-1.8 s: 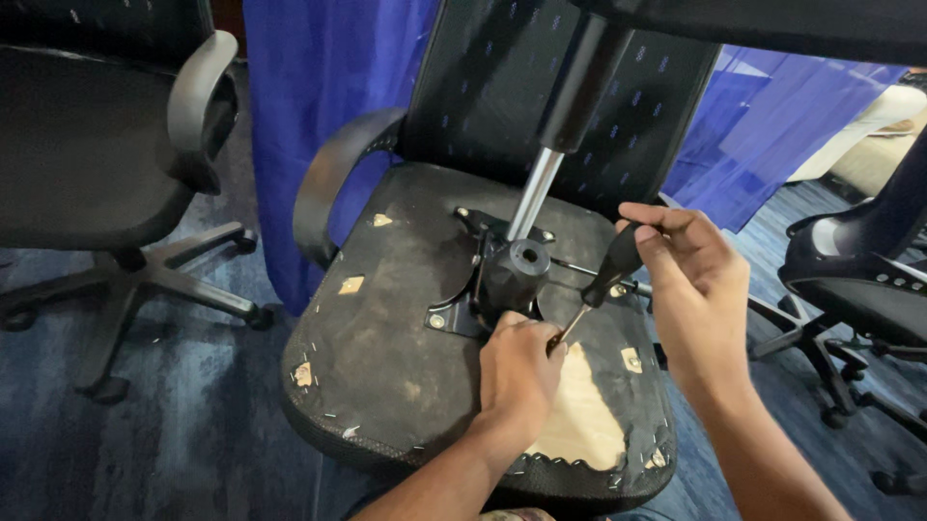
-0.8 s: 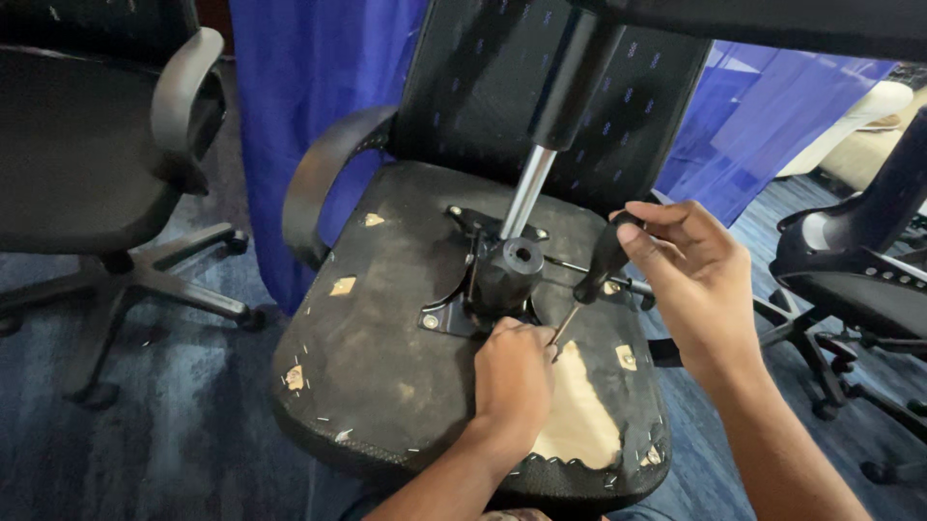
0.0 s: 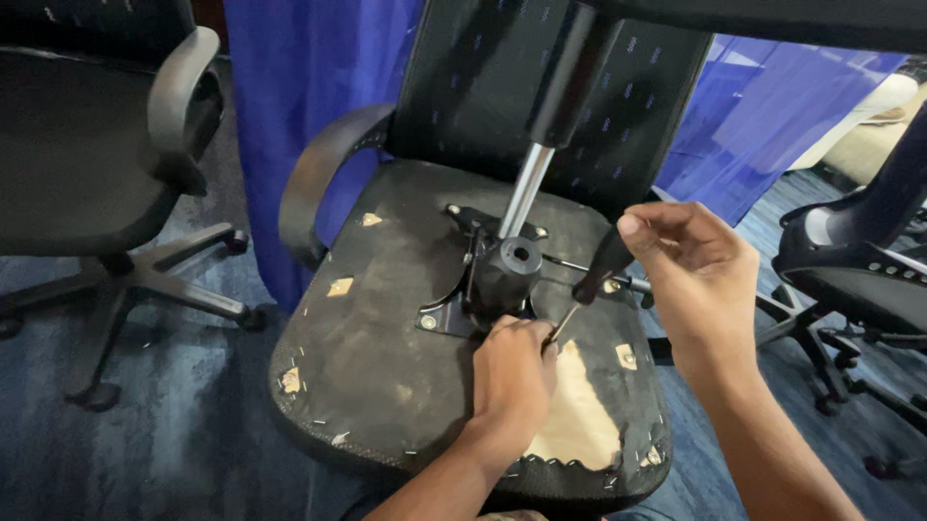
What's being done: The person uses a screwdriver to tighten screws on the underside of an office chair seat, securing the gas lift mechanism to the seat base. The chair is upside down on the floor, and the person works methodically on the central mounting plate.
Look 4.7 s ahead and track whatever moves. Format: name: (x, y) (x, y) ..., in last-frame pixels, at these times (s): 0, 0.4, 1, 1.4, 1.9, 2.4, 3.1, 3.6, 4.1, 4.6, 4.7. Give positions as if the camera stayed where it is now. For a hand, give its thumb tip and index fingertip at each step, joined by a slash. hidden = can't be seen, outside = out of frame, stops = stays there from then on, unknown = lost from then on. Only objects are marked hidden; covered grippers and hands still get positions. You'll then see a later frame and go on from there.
right hand: (628, 226)/(631, 221) (639, 227)/(642, 226) (648, 223)/(651, 208) (645, 217)/(649, 204) (652, 218)/(643, 212) (639, 215)/(637, 212) (652, 220)/(653, 207) (656, 219)/(646, 209) (640, 213)/(641, 211) (640, 219)/(646, 219) (636, 219)/(639, 212)

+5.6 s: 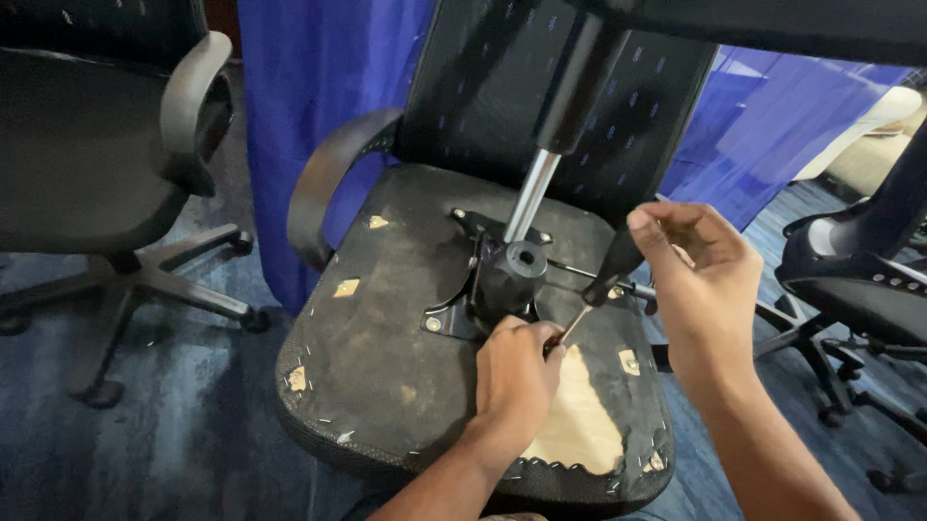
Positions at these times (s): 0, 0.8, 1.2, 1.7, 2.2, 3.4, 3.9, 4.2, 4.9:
right hand: (642, 222)/(642, 221) (641, 218)/(648, 215) (649, 223)/(648, 218) (642, 216)/(648, 216) (651, 213)/(654, 212) (655, 228)/(661, 217) (653, 224)/(678, 222) (680, 232)/(686, 225) (663, 224)/(665, 217)

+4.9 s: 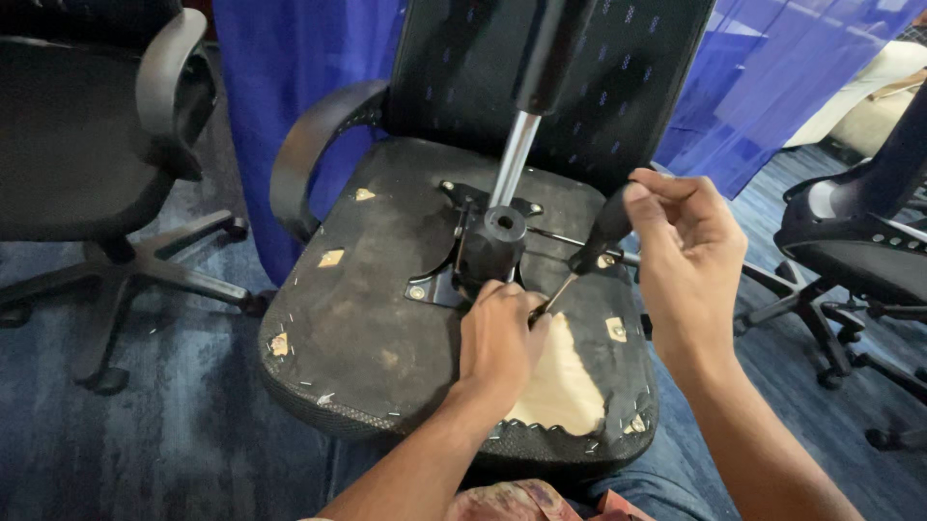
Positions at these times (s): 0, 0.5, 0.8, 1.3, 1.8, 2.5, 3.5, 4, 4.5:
black-handled screwdriver: (592, 250) (596, 254) (592, 255) (589, 253) (584, 258) (578, 255) (575, 257) stops
right hand: (634, 188)/(637, 181) (645, 208)/(650, 197) (636, 191)/(640, 186) (637, 198)/(643, 191) (616, 198)/(638, 201) (622, 197)/(626, 194) (617, 180)/(622, 179) (625, 198)/(620, 191) (617, 199)/(628, 187)

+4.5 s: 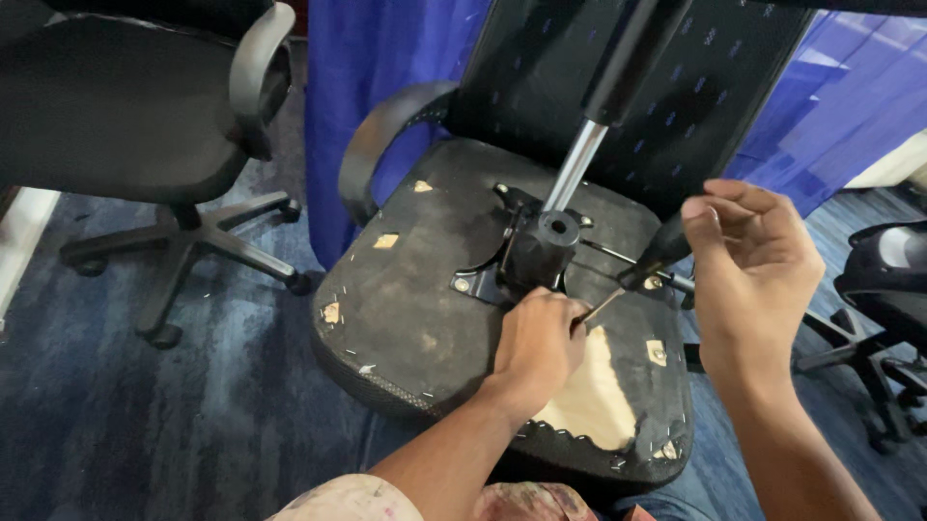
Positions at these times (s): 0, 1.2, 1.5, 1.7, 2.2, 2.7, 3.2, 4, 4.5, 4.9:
right hand: (698, 212)/(711, 201) (683, 211)/(692, 211) (691, 217)/(697, 214) (676, 197)/(693, 204) (694, 209)/(704, 209) (699, 220)/(700, 214) (686, 205)/(694, 203) (690, 217)/(688, 207) (675, 215)/(688, 215) (676, 217)/(675, 195)

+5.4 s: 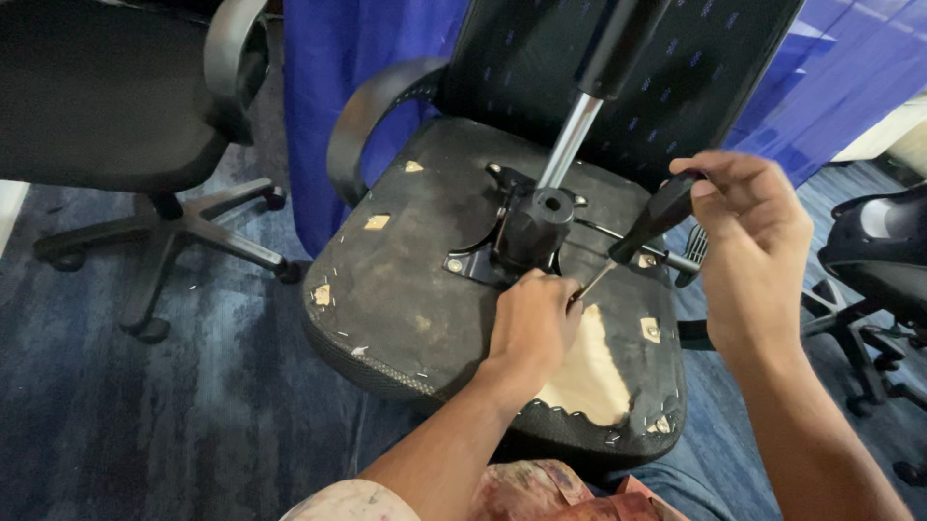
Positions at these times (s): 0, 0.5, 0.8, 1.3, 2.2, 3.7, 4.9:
black-handled screwdriver: (632, 242) (633, 242) (632, 242) (633, 240) (630, 241) (637, 244) (651, 229)
left hand: (577, 302)/(573, 302) (582, 302)/(576, 302) (583, 301)/(575, 302) (578, 300)/(577, 301) (579, 299)/(574, 298) (575, 299)/(572, 301) (596, 294)/(599, 296)
right hand: (699, 189)/(695, 175) (697, 189)/(689, 175) (680, 172)/(683, 158) (699, 180)/(695, 170) (677, 185)/(677, 173) (686, 184)/(690, 175) (690, 176)/(703, 162)

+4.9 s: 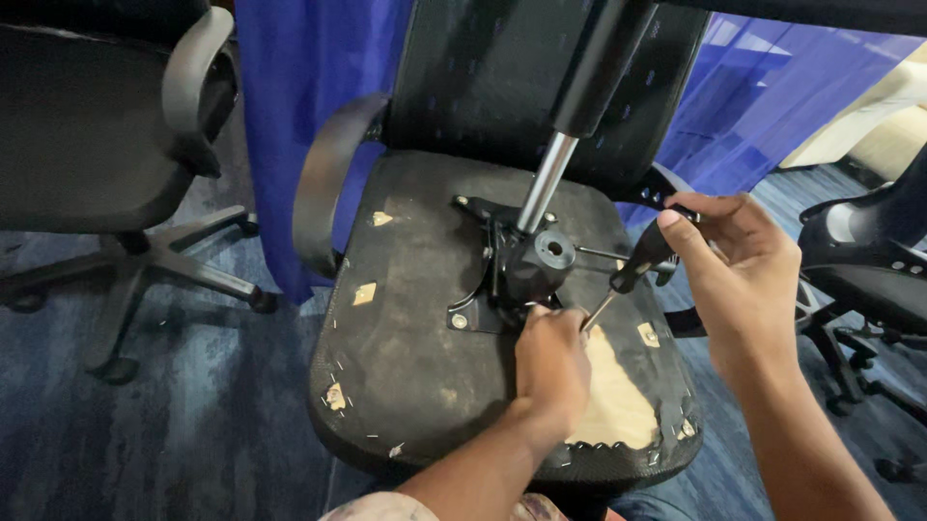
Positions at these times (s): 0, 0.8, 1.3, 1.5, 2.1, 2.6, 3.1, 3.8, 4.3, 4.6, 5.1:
right hand: (667, 219)/(678, 204) (689, 220)/(674, 203) (671, 224)/(689, 216) (693, 222)/(690, 210) (659, 226)/(676, 217) (696, 229)/(696, 204) (699, 233)/(703, 211) (679, 217)/(703, 222) (667, 217)/(685, 220) (652, 232)/(680, 226) (677, 222)/(685, 212)

